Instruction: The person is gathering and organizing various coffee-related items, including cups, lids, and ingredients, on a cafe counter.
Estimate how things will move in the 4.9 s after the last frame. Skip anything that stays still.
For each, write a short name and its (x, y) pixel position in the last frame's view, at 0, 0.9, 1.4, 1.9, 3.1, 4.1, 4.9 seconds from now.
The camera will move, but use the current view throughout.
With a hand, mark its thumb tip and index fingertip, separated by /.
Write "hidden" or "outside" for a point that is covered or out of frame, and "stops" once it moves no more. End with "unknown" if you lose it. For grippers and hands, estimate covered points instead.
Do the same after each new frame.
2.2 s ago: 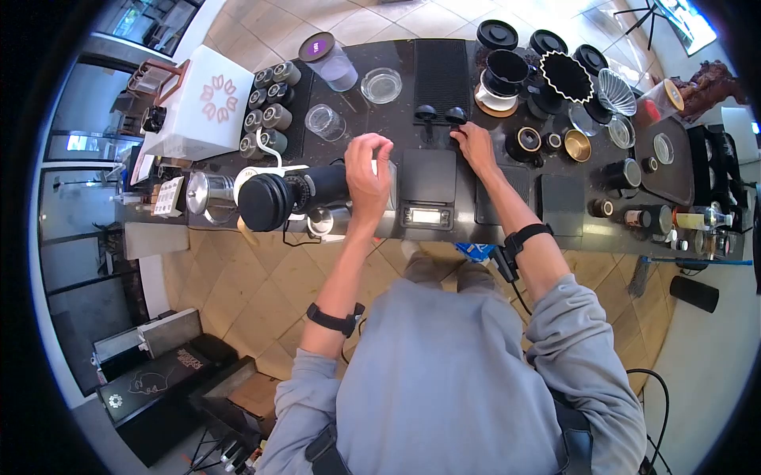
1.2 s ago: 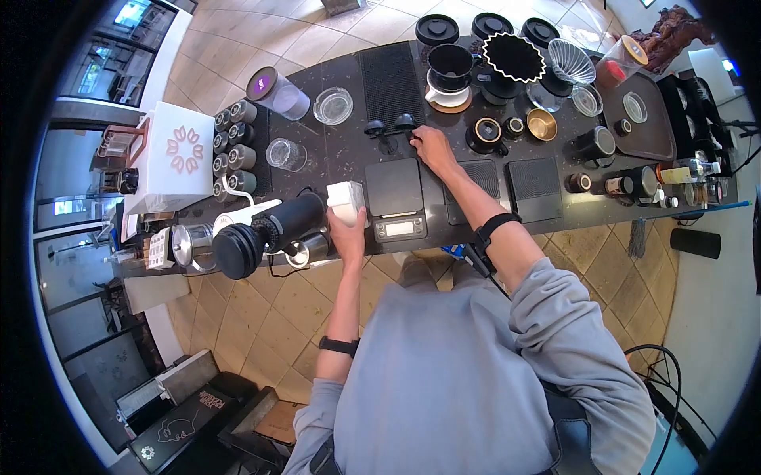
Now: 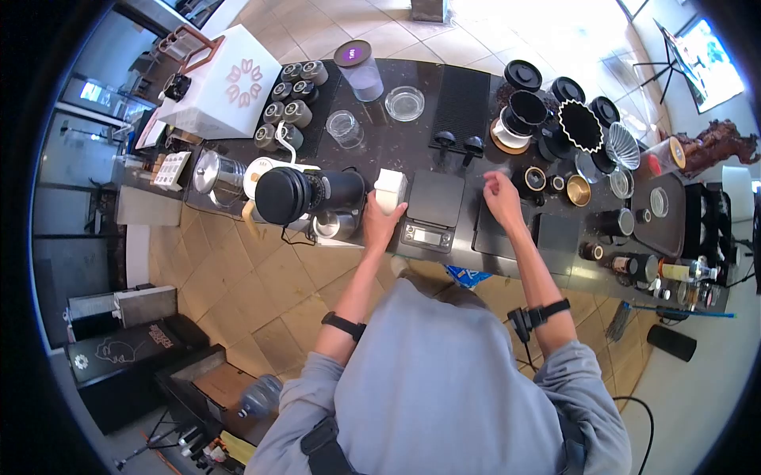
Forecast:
clear glass ashtray: (404, 103) (404, 103) (400, 103) (417, 109) (562, 295) (615, 374) (640, 369)
left hand: (406, 204)/(380, 192) (375, 260)/(376, 261) (356, 247)/(354, 248) (328, 263)/(327, 266) (446, 307)/(440, 305) (665, 255)/(671, 242) (658, 215)/(667, 197)
right hand: (488, 188)/(489, 175) (405, 157)/(410, 151) (381, 111)/(396, 83) (394, 119)/(406, 86) (547, 333)/(594, 285) (618, 381)/(637, 369) (647, 370)/(659, 367)

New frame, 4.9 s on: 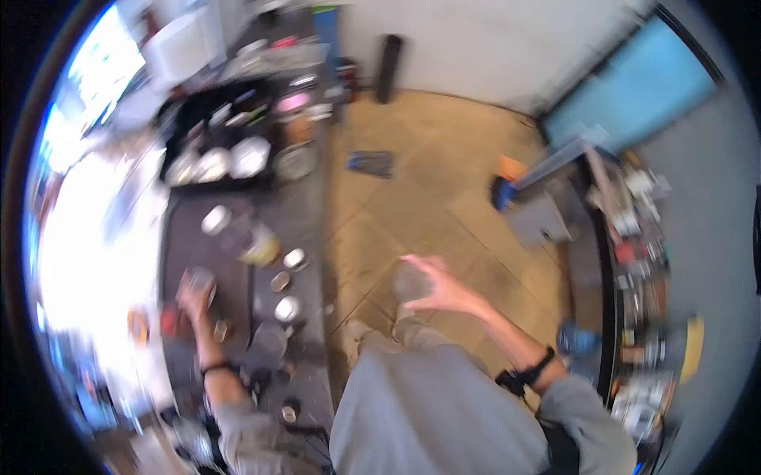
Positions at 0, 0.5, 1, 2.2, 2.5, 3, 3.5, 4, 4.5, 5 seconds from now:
clear glass ashtray: (411, 285) (485, 297) (543, 305) (652, 315) (656, 309) (663, 311) (661, 307) stops
clear glass ashtray: (197, 285) hidden hidden (654, 284) (658, 291) (663, 293) (660, 290) stops

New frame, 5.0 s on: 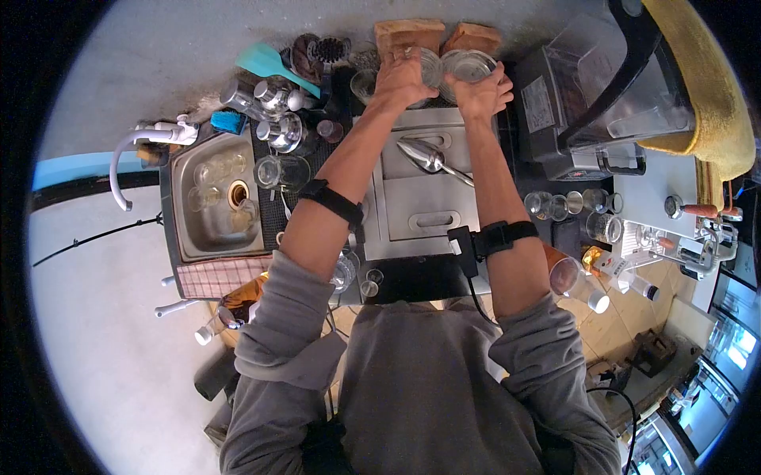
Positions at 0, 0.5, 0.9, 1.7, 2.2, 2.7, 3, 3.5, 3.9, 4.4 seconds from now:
clear glass ashtray: (420, 69) (416, 73) (415, 73) (416, 74) (415, 78) (413, 87) stops
left hand: (434, 95)/(412, 45) (429, 96)/(412, 47) (426, 100)/(414, 49) (421, 102)/(414, 52) (418, 90)/(415, 50) (429, 321)/(405, 307) (398, 398)/(401, 398) (423, 421)/(425, 417) (458, 437)/(460, 432) outside/(447, 474)
right hand: (445, 78)/(502, 67) (438, 76)/(494, 54) (434, 73)/(492, 52) (440, 79)/(497, 61) (456, 91)/(505, 74) (464, 239)/(446, 257) (390, 392)/(391, 383) (401, 364)/(401, 359) (413, 385)/(415, 381) (383, 451)/(378, 449)

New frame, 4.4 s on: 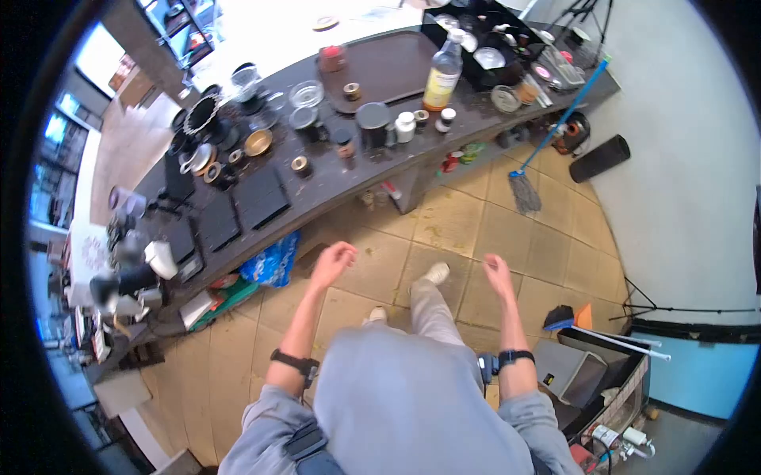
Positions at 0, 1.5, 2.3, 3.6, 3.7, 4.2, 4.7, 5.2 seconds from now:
clear glass ashtray: (307, 94) (305, 101) (318, 69) (417, 423) (425, 453) outside outside outside
clear glass ashtray: (504, 99) (505, 101) (502, 104) (429, 271) (410, 321) outside outside outside
left hand: (350, 253)/(353, 253) (323, 106)/(313, 81) (332, 80)/(319, 52) (438, 416)/(400, 438) (444, 440)/(409, 463) outside outside outside
right hand: (483, 264)/(487, 258) (495, 108)/(515, 92) (490, 106)/(511, 94) (443, 287)/(400, 268) (427, 325)/(381, 314) (403, 474)/outside outside outside

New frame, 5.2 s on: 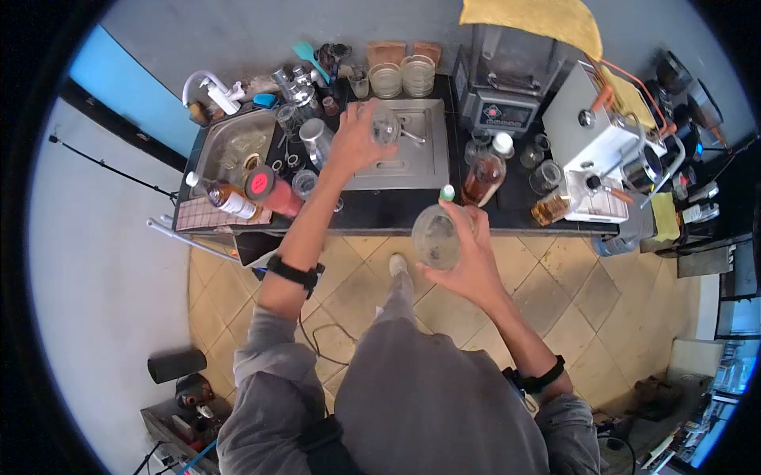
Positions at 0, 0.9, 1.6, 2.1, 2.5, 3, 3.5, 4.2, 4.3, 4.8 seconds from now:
clear glass ashtray: (382, 127) (387, 71) (386, 77) (386, 75) (388, 74) (414, 71) (418, 71) (385, 72) stops
clear glass ashtray: (438, 237) (408, 135) (419, 141) (411, 134) (398, 135) (400, 138) (404, 138) (407, 76) (407, 66) (419, 67)
left hand: (391, 148)/(374, 102) (395, 76)/(381, 49) (396, 79)/(385, 55) (394, 83)/(386, 54) (395, 83)/(387, 57) (414, 79)/(410, 57) (414, 78)/(411, 56) (374, 76)/(381, 67) (357, 124)/(364, 111) (315, 182)/(319, 168)
right hand: (426, 268)/(448, 203) (395, 146)/(414, 100) (410, 153)/(427, 109) (400, 148)/(420, 101) (382, 150)/(403, 101) (384, 152)/(411, 105) (388, 151)/(414, 106) (383, 82)/(423, 67) (386, 78)/(426, 61) (404, 71)/(439, 51)

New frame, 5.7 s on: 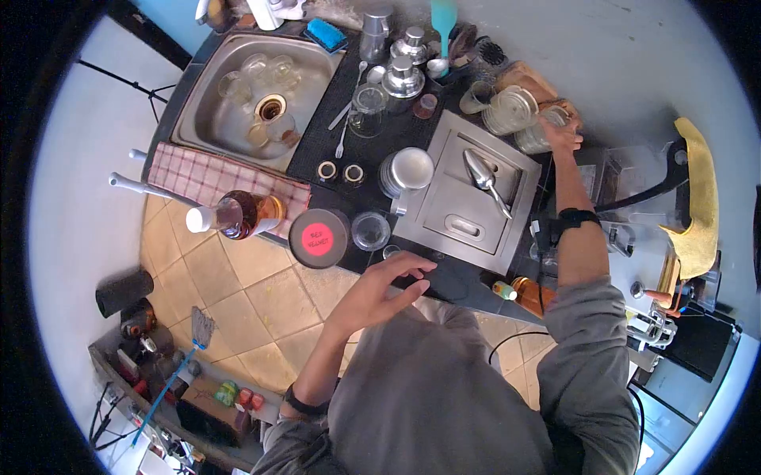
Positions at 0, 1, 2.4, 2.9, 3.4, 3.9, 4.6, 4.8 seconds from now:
steel jigger: (391, 252) (391, 252) (399, 252) (406, 273) (485, 354) (548, 417) (621, 405) (638, 396)
small green bottle with white cap: (504, 290) hidden (505, 290) (504, 287) (517, 373) (544, 436) (599, 430) (617, 421)
left hand: (425, 288)/(434, 266) (432, 313)/(426, 312) (393, 269)/(411, 258) (407, 283)/(417, 277) (489, 366)/(507, 357) (550, 429)/(560, 421) (621, 411)/(628, 406) (638, 402)/(645, 398)
right hand: (535, 117)/(578, 120) (532, 151)/(531, 151) (490, 297)/(512, 294) (495, 283)/(505, 285) (506, 373)/(512, 369) (541, 434)/(540, 431) (598, 426)/(598, 426) (616, 418)/(616, 418)

